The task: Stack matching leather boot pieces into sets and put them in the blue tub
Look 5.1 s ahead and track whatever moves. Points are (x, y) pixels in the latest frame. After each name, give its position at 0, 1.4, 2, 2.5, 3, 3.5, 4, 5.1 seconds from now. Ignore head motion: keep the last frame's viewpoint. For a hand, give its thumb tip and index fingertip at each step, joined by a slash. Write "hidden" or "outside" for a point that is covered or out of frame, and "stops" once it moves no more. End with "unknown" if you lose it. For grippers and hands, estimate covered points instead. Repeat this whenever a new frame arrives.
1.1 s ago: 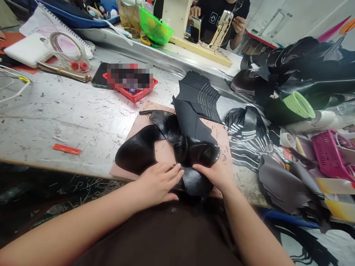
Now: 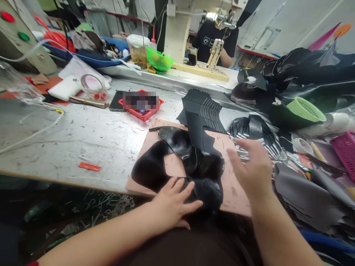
black leather boot upper: (183, 164) (190, 185) (237, 226) outside outside outside outside (293, 265)
left hand: (191, 229)/(202, 202) (187, 146)/(184, 149) (234, 171)/(220, 174) (235, 170)/(232, 171) (294, 209)/(302, 196) (289, 202)/(299, 190) unknown
right hand: (226, 147)/(228, 139) (193, 162)/(185, 160) (299, 260)/(247, 231) outside outside (330, 253)/(343, 185) (316, 244)/(329, 178) (299, 238)/(299, 187)

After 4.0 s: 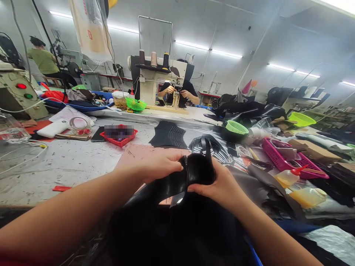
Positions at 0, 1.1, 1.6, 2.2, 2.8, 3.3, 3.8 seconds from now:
black leather boot upper: (182, 207) (181, 201) (168, 187) (150, 172) (159, 174) (158, 181) (160, 180)
right hand: (188, 185)/(191, 154) (189, 189)/(189, 164) (173, 167)/(175, 152) (172, 193)/(162, 185) (179, 191)/(171, 188) (187, 201)/(177, 196) (184, 177)/(189, 182)

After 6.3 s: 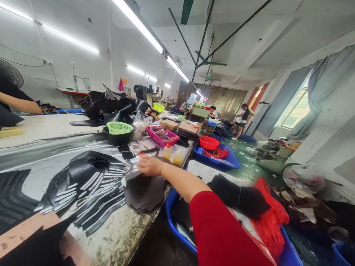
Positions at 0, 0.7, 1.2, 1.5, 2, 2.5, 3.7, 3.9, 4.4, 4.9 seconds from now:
gray-brown leather lining piece: (144, 185) (90, 261) outside hidden hidden hidden hidden hidden hidden hidden

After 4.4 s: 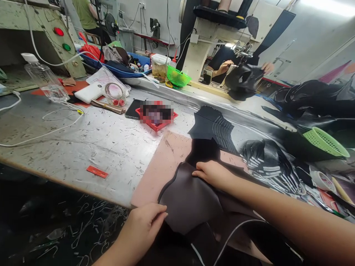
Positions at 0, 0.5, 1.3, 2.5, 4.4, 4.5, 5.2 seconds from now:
black leather boot upper: (204, 153) (204, 153) (204, 153) (204, 153) (252, 181) (268, 184) (213, 189)
gray-brown leather lining piece: (208, 198) (209, 196) (209, 196) (204, 198) (232, 200) (233, 201) (220, 172)
left hand: (162, 210)/(168, 209) (162, 209)/(167, 209) (165, 210)/(167, 209) (190, 186)/(192, 170) (212, 234)/(217, 223) (207, 216)/(212, 207) (215, 240)/(217, 214)

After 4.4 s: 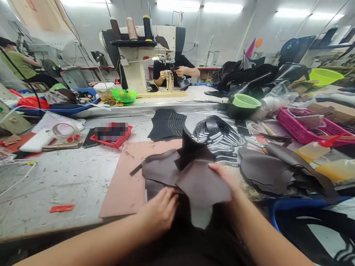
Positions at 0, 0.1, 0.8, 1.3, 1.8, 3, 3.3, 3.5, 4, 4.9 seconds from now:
black leather boot upper: (186, 157) (188, 154) (157, 176) (159, 174) (162, 172) stops
gray-brown leather lining piece: (183, 177) (178, 178) (167, 161) (166, 164) (167, 164) (165, 163) (165, 161) stops
left hand: (171, 210)/(177, 200) (165, 199)/(171, 190) (178, 214)/(178, 193) (167, 190)/(167, 191) (172, 192)/(173, 192) (183, 202)/(191, 192) (182, 196)/(189, 193) (183, 187)/(190, 180) (185, 187)/(193, 175) (191, 186)/(193, 172)

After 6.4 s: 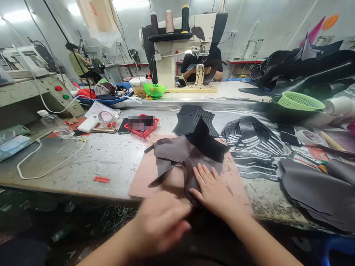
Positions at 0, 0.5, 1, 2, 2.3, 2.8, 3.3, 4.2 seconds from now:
black leather boot upper: (184, 166) (191, 198) (191, 198) (190, 191) (187, 189) (185, 186) (188, 188) (193, 177)
gray-brown leather lining piece: (189, 157) (192, 174) (194, 175) (196, 166) (192, 168) (191, 167) (192, 169) (194, 172)
left hand: (183, 225)/(186, 208) (162, 226)/(177, 203) (160, 205)/(180, 182) (181, 189)/(192, 179) (182, 180)/(190, 179) (177, 185)/(191, 175) (180, 186)/(189, 182) (183, 188)/(193, 177)
right hand: (190, 190)/(191, 170) (223, 218)/(206, 192) (219, 224)/(208, 191) (205, 189)/(193, 180) (203, 187)/(191, 180) (200, 195)/(188, 183) (209, 192)/(194, 188) (204, 182)/(195, 173)

